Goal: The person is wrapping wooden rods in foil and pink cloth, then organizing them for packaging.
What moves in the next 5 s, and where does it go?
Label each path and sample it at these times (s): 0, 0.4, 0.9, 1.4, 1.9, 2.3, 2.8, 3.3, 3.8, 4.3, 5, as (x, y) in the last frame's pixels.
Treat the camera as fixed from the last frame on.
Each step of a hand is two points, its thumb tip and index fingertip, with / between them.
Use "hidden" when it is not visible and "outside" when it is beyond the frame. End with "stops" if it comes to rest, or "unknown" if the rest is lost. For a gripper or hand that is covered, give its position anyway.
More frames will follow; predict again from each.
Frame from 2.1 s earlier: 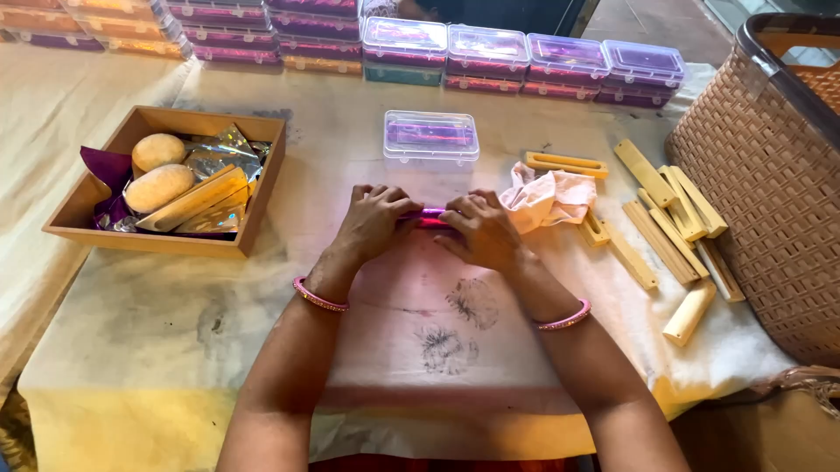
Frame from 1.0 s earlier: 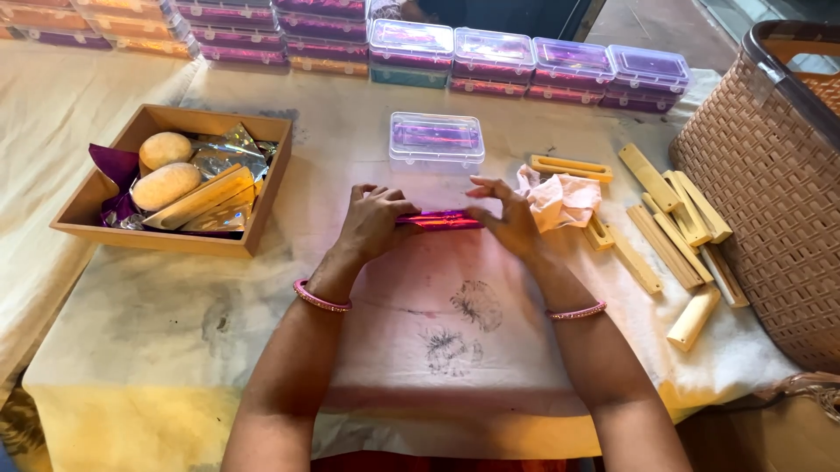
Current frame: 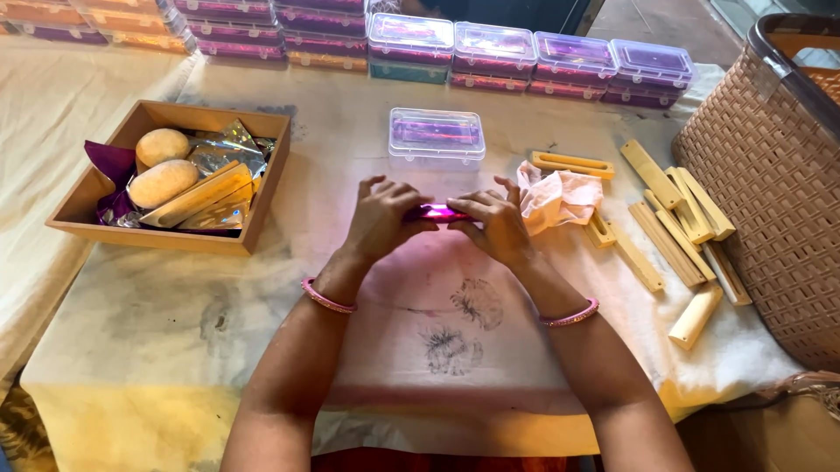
magenta foil-wrapped rod: (437, 212) (449, 195) (438, 214) (437, 219) (437, 216) (435, 216) (436, 218) (441, 217) (441, 218) (443, 214) (427, 160)
clear plastic hinged box: (436, 135) (436, 135) (436, 135) (436, 135) (436, 135) (436, 135) (436, 135) (436, 135) (440, 136) (437, 144) (414, 138)
left hand: (436, 226)/(431, 202) (405, 195)/(393, 182) (435, 237)/(435, 197) (426, 225)/(420, 217) (426, 229)/(427, 215) (426, 226)/(428, 214) (401, 175)/(398, 177) (393, 121)/(386, 136) (415, 144)/(401, 125) (400, 151)/(390, 106) (376, 159)/(362, 101)
right hand: (450, 227)/(449, 202) (464, 213)/(470, 187) (454, 227)/(451, 204) (454, 227)/(445, 210) (453, 222)/(446, 209) (453, 224)/(442, 201) (458, 225)/(444, 207) (462, 223)/(446, 209) (463, 224)/(447, 209) (459, 223)/(450, 204) (445, 180)/(445, 155)

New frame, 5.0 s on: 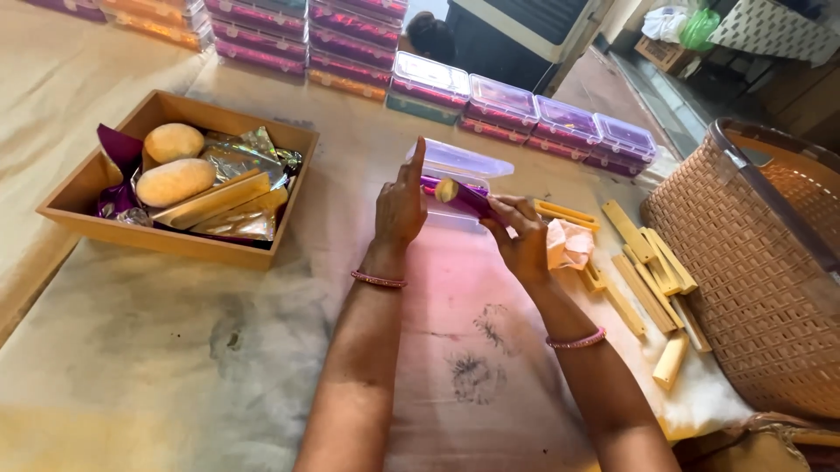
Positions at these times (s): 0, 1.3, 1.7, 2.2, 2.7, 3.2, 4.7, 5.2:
magenta foil-wrapped rod: (470, 201) (447, 186) (448, 182) (441, 187) (441, 192) (455, 194) stops
left hand: (412, 192)/(415, 137) (422, 185)/(398, 153) (424, 186)/(412, 159) (415, 184)/(415, 173) (417, 185)/(421, 180) (447, 201)/(454, 181) (445, 205)/(448, 185) (446, 202)/(440, 185)
right hand: (483, 221)/(490, 198) (466, 202)/(464, 184) (468, 194)/(465, 176) (468, 200)/(455, 188) (466, 203)/(458, 189) (466, 199)/(460, 190) (456, 192)/(454, 192) (467, 201)/(452, 187)

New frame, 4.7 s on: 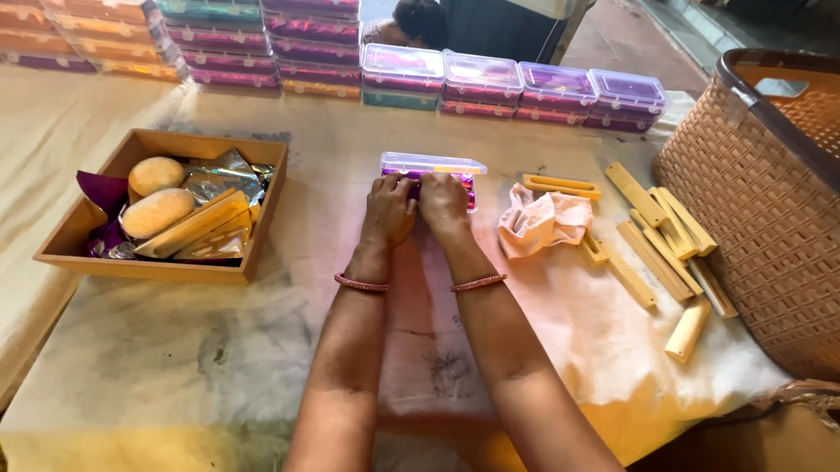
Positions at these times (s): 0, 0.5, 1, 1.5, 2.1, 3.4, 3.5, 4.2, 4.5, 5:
magenta foil-wrapped rod: (417, 187) (420, 189) (422, 187) (429, 183) (443, 190) hidden hidden hidden hidden hidden
clear plastic hinged box: (430, 180) (430, 180) (430, 180) (430, 180) (445, 181) (415, 160) stops
slotted wooden rod: (635, 193) (635, 193) (635, 193) (635, 193) (635, 193) (648, 211) (631, 220) stops
slotted wooden rod: hidden hidden hidden hidden hidden (673, 230) (666, 257) (668, 213) stops
left hand: (414, 200)/(414, 180) (415, 198)/(407, 180) (416, 196)/(407, 179) (416, 195)/(407, 180) (401, 184)/(400, 183) (431, 224)/(414, 231) stops
right hand: (428, 184)/(427, 184) (436, 193)/(420, 180) (437, 186)/(424, 181) (456, 196)/(458, 179) (456, 215)/(471, 212) (649, 262)/(651, 245) (686, 250)/(679, 242) (717, 235)/(719, 239) (683, 281)/(695, 276) (679, 293)/(686, 281)

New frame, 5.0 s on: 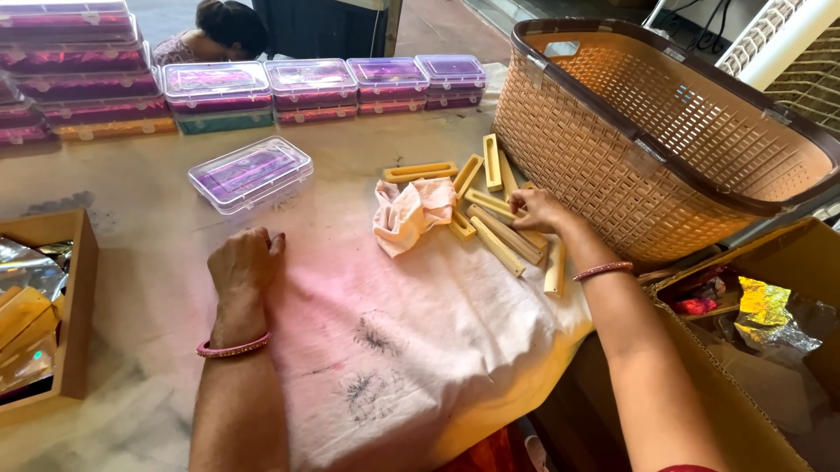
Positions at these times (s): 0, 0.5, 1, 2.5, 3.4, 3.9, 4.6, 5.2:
light pink cloth: (412, 212) (412, 212) (412, 212) (322, 219) (322, 211) (329, 213) (330, 204) (296, 214)
slotted wooden rod: (528, 235) (367, 197) (315, 261) (283, 258) (287, 255) (287, 253) (293, 249) (298, 241)
slotted wooden rod: (491, 203) (491, 203) (479, 206) hidden (291, 279) stops
left hand: (281, 234)/(268, 244) (296, 227)/(255, 199) (318, 284)/(305, 254) (298, 264)/(254, 204) (300, 267)/(266, 206) (300, 269)/(264, 206) (300, 268)/(277, 217) (289, 237)/(299, 229)
right hand: (514, 225)/(516, 214) (394, 207)/(391, 184) (495, 216)/(499, 206) (307, 254)/(296, 251) (319, 249)/(303, 245) (320, 242)/(299, 228) (333, 232)/(322, 227) (291, 259)/(271, 226)

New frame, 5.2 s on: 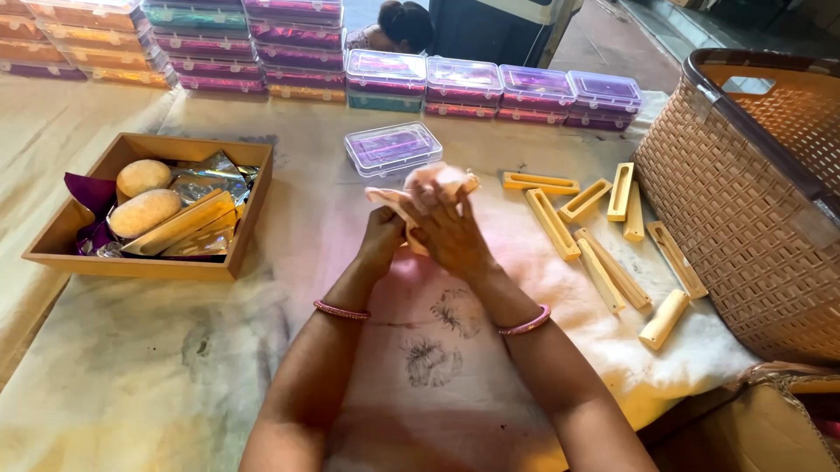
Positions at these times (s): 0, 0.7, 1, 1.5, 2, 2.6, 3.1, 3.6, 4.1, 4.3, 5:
light pink cloth: (427, 190) (451, 184) (448, 176) (470, 193) (429, 216) (457, 211) (461, 213) (431, 227) (479, 205) (449, 214) (450, 214)
slotted wooden rod: (424, 237) (424, 237) (424, 237) (424, 237) (424, 237) (424, 237) (424, 237) (406, 237) (430, 235) (414, 236) (412, 240)
left hand: (411, 211)/(421, 206) (412, 204)/(423, 197) (416, 205)/(423, 192) (418, 212)/(413, 180) (426, 230)/(420, 221) (424, 240)/(421, 203) (420, 239)/(420, 213) (415, 258)/(407, 213) (416, 252)/(416, 236) (416, 243)/(411, 225) (422, 251)/(418, 233)
right hand: (411, 229)/(404, 195) (456, 207)/(458, 172) (424, 229)/(418, 200) (446, 216)/(441, 190) (439, 223)/(433, 205) (440, 234)/(430, 226) (451, 229)/(455, 214) (422, 250)/(406, 239) (456, 225)/(458, 220) (418, 242)/(421, 232) (425, 242)/(426, 236)

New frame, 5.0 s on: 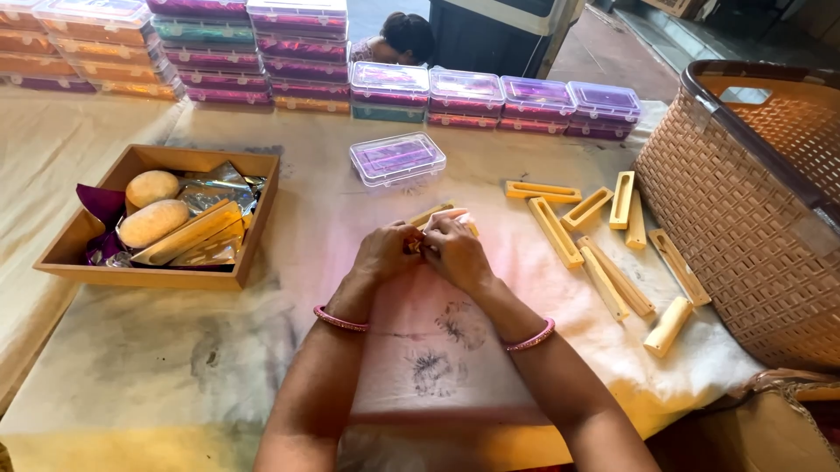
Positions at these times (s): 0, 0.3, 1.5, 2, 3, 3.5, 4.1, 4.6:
light pink cloth: (451, 219) (470, 209) (477, 198) (417, 199) (431, 204) (472, 194) (460, 179) (478, 189)
slotted wooden rod: (432, 214) (432, 214) (432, 214) (432, 214) (410, 231) (418, 212) (432, 217) (444, 215)
slotted wooden rod: (415, 245) (430, 241) (440, 239) (445, 229) (438, 239) stops
left hand: (424, 256)/(420, 238) (426, 260)/(419, 238) (424, 253)/(417, 245) (425, 252)/(417, 241) (406, 237)/(405, 216) (387, 218)/(390, 206) (428, 228)/(430, 217) (430, 232)/(432, 221)
right hand: (427, 247)/(428, 241) (447, 234)/(457, 230) (452, 220)/(457, 212) (433, 242)/(415, 218) (424, 237)/(422, 216) (462, 219)/(455, 202) (456, 221)/(457, 209) (465, 207)/(478, 201)

